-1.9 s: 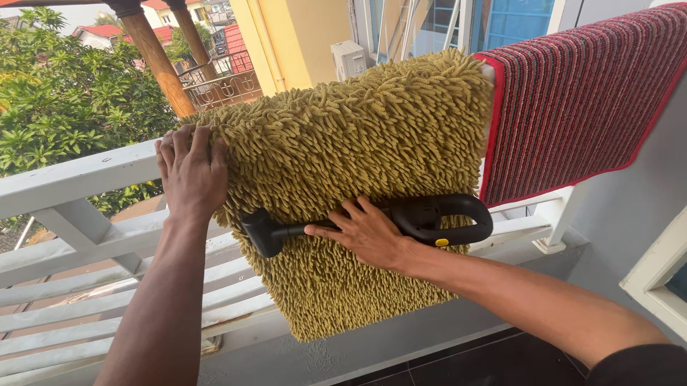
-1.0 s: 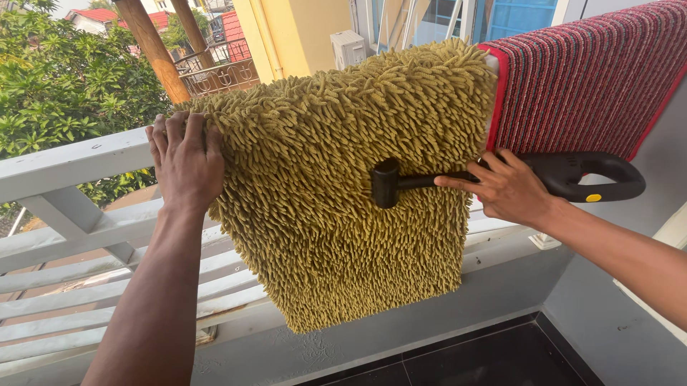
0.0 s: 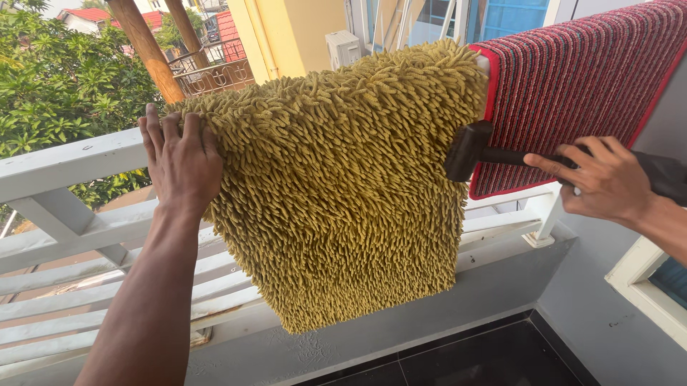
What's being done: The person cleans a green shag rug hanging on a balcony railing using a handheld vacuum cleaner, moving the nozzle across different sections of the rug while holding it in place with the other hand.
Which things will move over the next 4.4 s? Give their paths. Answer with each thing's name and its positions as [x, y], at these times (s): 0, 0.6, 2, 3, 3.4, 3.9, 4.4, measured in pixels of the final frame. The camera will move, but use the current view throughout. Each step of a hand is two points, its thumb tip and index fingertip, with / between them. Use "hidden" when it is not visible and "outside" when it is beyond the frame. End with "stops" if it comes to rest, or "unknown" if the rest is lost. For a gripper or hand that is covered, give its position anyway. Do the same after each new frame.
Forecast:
black handheld vacuum cleaner: [606, 172] [351, 250] [521, 196] [554, 204] [384, 252] [366, 246] [425, 226]
left hand: [208, 127]/[200, 122] [207, 136]/[202, 120] [220, 135]/[196, 111] [216, 135]/[205, 110] stops
right hand: [567, 176]/[523, 157] [316, 271]/[272, 257] [490, 205]/[442, 189] [525, 211]/[491, 190] [365, 265]/[314, 253] [338, 258]/[300, 247] [400, 239]/[358, 224]

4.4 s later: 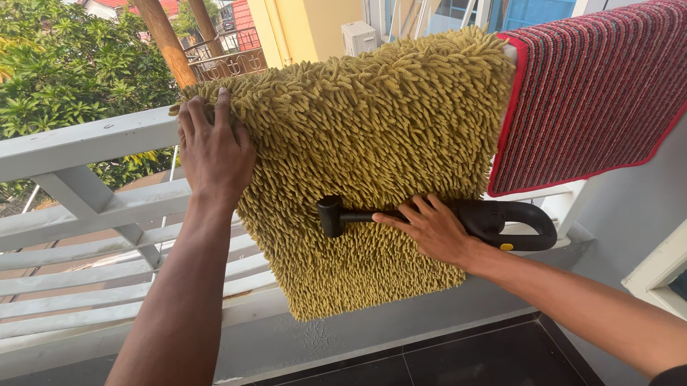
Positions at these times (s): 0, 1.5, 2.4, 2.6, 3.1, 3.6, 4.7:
black handheld vacuum cleaner: [442, 220] [596, 213] [375, 254] [402, 246] [471, 228] [546, 220] [551, 274]
left hand: [237, 122]/[222, 92] [238, 122]/[226, 91] [230, 120]/[220, 91] [231, 119]/[219, 88] [230, 121]/[220, 89] [233, 120]/[221, 90] [248, 132]/[206, 89]
right hand: [416, 232]/[375, 215] [563, 218]/[514, 194] [345, 260]/[309, 247] [376, 252]/[336, 240] [447, 240]/[402, 221] [520, 232]/[468, 202] [527, 260]/[533, 204]

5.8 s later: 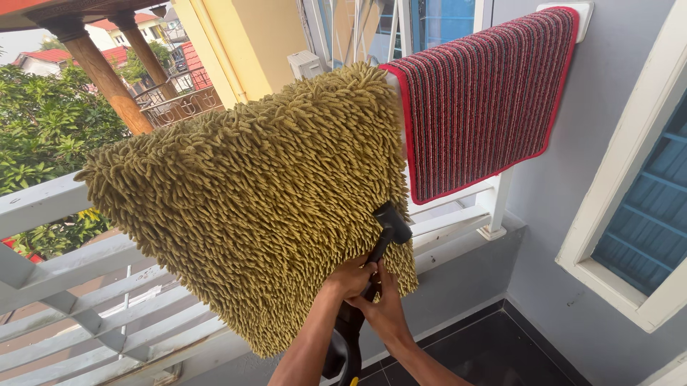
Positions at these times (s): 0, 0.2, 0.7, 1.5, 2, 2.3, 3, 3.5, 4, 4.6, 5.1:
black handheld vacuum cleaner: [360, 295] [357, 295] [349, 295] [340, 294] [326, 299] [339, 295] [346, 275] [251, 302] [158, 344] [88, 385] [116, 376]
left hand: [372, 265]/[370, 256] [366, 259]/[368, 262] [369, 256]/[361, 255] [363, 253]/[352, 268] [348, 264]/[338, 279] [366, 256]/[356, 273] [379, 236]/[363, 256] [302, 267]/[279, 290] [219, 301]/[199, 323] [156, 334]/[134, 361] [185, 333]/[162, 352]
right hand: [346, 298]/[378, 258] [372, 287]/[373, 256] [374, 175]/[402, 154] [316, 108]/[314, 78] [325, 90]/[349, 68] [331, 77]/[347, 68] [343, 73]/[338, 71] [343, 72]/[341, 69] stops

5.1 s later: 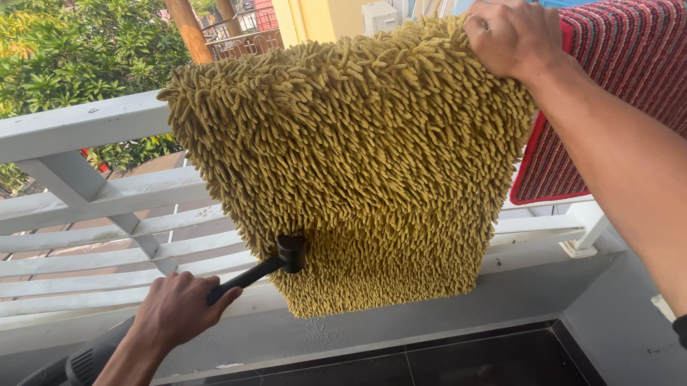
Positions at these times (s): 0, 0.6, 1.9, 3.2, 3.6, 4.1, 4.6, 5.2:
black handheld vacuum cleaner: [166, 320] [397, 247] [262, 262] [106, 317] [209, 302] [374, 229] [393, 214] [306, 233]
left hand: [236, 291]/[211, 303] [454, 225]/[419, 241] [323, 236]/[298, 253] [182, 274]/[162, 287] [275, 263]/[253, 281] [444, 202]/[402, 217] [461, 189]/[421, 202] [372, 206]/[340, 223]

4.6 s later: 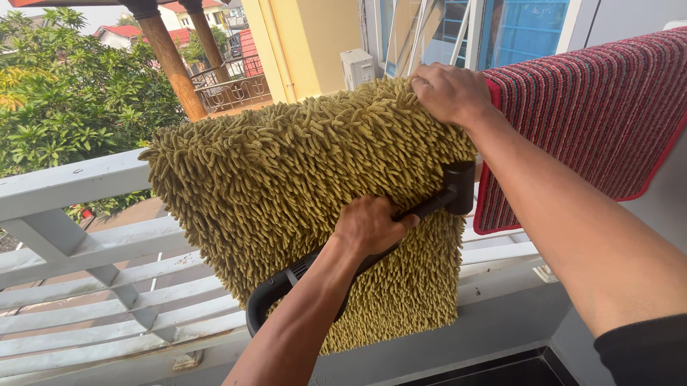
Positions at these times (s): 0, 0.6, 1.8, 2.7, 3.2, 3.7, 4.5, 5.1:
black handheld vacuum cleaner: [360, 247] [278, 268] [107, 318] [113, 345] [341, 242] [327, 231] [204, 272] [138, 294]
left hand: [417, 220]/[384, 234] [339, 240]/[311, 257] [190, 284]/[166, 303] [201, 294]/[173, 321] [408, 217]/[370, 230] [389, 203]/[352, 221] [273, 239]/[257, 244] [218, 255]/[201, 261]

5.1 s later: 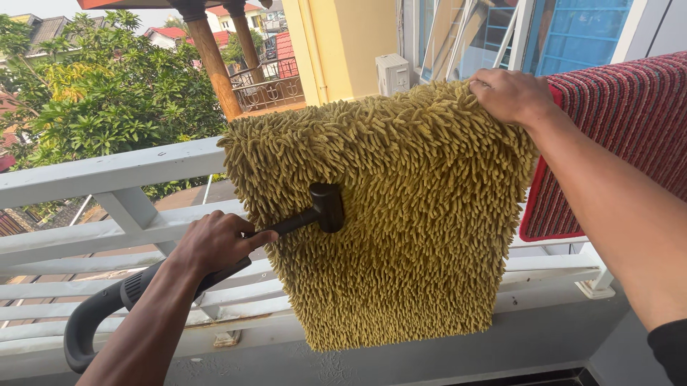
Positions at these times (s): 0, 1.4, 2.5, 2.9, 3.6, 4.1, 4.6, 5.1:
black handheld vacuum cleaner: [204, 266] [102, 303] [426, 200] [388, 195] [287, 227] [203, 248] [136, 268] [96, 287]
left hand: [275, 237]/[256, 243] [189, 260]/[160, 280] [506, 173]/[456, 183] [458, 178]/[412, 189] [355, 204]/[320, 221] [276, 217]/[254, 229] [214, 230]/[190, 246] [167, 248]/[147, 264]

